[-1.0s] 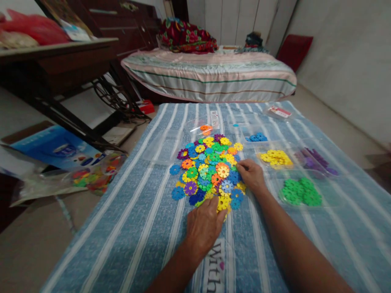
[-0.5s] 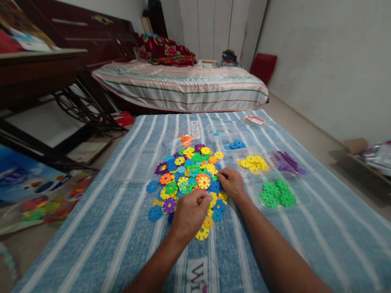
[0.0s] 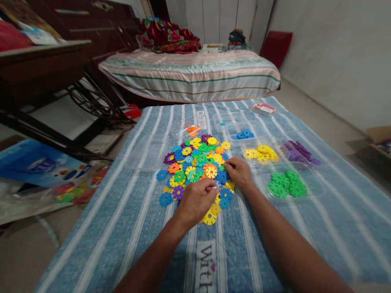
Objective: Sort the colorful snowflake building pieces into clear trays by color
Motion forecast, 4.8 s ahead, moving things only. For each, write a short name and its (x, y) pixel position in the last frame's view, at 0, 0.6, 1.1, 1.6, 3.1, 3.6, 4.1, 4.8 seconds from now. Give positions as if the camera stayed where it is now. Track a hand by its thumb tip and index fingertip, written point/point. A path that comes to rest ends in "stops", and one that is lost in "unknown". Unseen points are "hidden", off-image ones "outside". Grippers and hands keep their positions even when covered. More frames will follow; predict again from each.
yellow snowflake piece: hidden hidden (202, 213) (251, 150) hidden hidden hidden hidden
left hand: (218, 190)/(219, 192) (213, 221)/(212, 213) (210, 216)/(207, 219) (247, 155)/(249, 151) (216, 189)/(215, 179) (175, 158)/(174, 155) (166, 164)/(169, 163) (179, 169)/(179, 164)
right hand: (226, 164)/(224, 167) (227, 165)/(224, 168) (226, 164)/(224, 167) (225, 162)/(221, 162) (226, 162)/(224, 163) (226, 164)/(225, 166) (225, 168)/(225, 170) (217, 173)/(218, 173)

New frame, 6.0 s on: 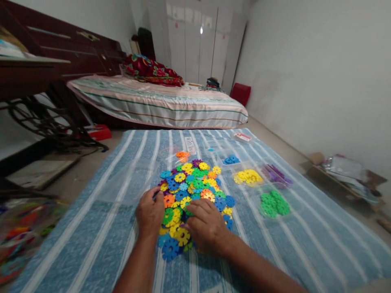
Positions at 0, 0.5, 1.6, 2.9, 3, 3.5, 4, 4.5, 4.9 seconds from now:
purple snowflake piece: (186, 216) (276, 164) hidden hidden hidden hidden hidden hidden hidden
purple snowflake piece: hidden hidden hidden hidden hidden (215, 216) (218, 199) (271, 176) hidden
left hand: (160, 192)/(161, 189) (159, 193)/(161, 190) (150, 194)/(155, 189) (167, 193)/(169, 193) (167, 194)/(169, 193) (168, 194)/(170, 192) (168, 192)/(168, 192) (168, 192)/(168, 193) (167, 193)/(169, 195)
right hand: (185, 227)/(185, 228) (278, 160)/(280, 167) (162, 192)/(162, 193) (210, 210)/(207, 204) (205, 222)/(203, 211) (215, 222)/(211, 223) (222, 199)/(223, 199) (262, 175)/(263, 175) (185, 231)/(184, 212)

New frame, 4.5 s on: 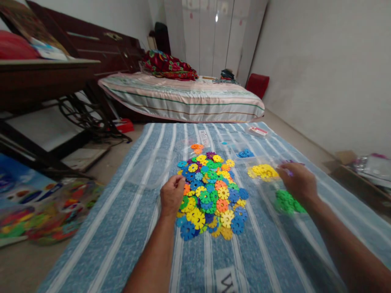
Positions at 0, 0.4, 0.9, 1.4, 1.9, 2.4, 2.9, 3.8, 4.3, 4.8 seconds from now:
purple snowflake piece: hidden hidden (201, 201) (201, 201) (201, 201) (204, 199) (253, 171) hidden hidden hidden
right hand: (278, 168)/(278, 169) (199, 213)/(198, 197) (222, 201)/(216, 197) (213, 194)/(212, 193) (202, 207)/(200, 200) (202, 205)/(201, 202) (257, 171)/(255, 174) (214, 213)/(216, 208) (192, 205)/(195, 200) (202, 189)/(198, 186)

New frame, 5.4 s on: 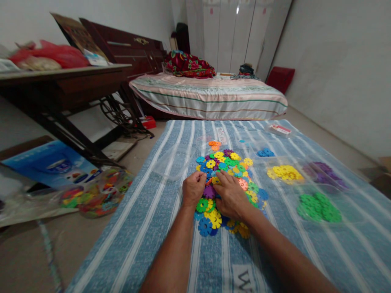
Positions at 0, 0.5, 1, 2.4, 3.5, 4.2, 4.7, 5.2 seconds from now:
purple snowflake piece: (210, 190) (240, 176) (321, 169) hidden hidden hidden hidden hidden
orange snowflake piece: (211, 185) (211, 185) (211, 185) (229, 177) (213, 144) (204, 146) stops
blue snowflake piece: hidden hidden hidden hidden hidden hidden (219, 180) (243, 167)
left hand: (205, 174)/(206, 178) (204, 173)/(204, 174) (206, 174)/(206, 176) (198, 172)/(199, 171) (201, 175)/(203, 174) stops
right hand: (217, 199)/(213, 190) (237, 184)/(233, 183) (309, 169)/(309, 169) (231, 177)/(230, 181) (218, 147)/(217, 147) (208, 188)/(209, 184) (219, 178)/(220, 183) (243, 171)/(241, 172)

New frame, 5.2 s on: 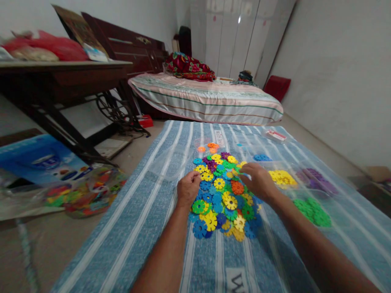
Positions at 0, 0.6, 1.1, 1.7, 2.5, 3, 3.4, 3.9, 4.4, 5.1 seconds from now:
blue snowflake piece: hidden hidden hidden hidden (241, 191) (248, 167) hidden hidden hidden hidden
blue snowflake piece: hidden hidden hidden hidden hidden hidden (257, 198) (257, 198) (261, 189) hidden
right hand: (240, 175)/(238, 176) (246, 208)/(240, 200) (238, 207)/(236, 200) (243, 190)/(238, 196) (239, 196)/(241, 189) (249, 166)/(249, 171) (258, 190)/(255, 192) (254, 206)/(253, 201) (262, 182)/(261, 185) (259, 200)/(256, 201)

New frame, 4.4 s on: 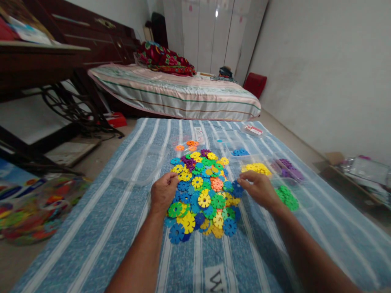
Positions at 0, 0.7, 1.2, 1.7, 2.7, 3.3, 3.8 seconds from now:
yellow snowflake piece: (235, 201) (235, 201) (236, 200) (245, 167) hidden hidden hidden
orange snowflake piece: (217, 185) (217, 185) (217, 185) (217, 185) (213, 184) (194, 136) (191, 145)
right hand: (239, 178)/(238, 181) (238, 196)/(236, 197) (239, 196)/(239, 203) (240, 163)/(238, 165) (215, 186)/(216, 191) (199, 135)/(200, 135) (216, 188)/(218, 186)

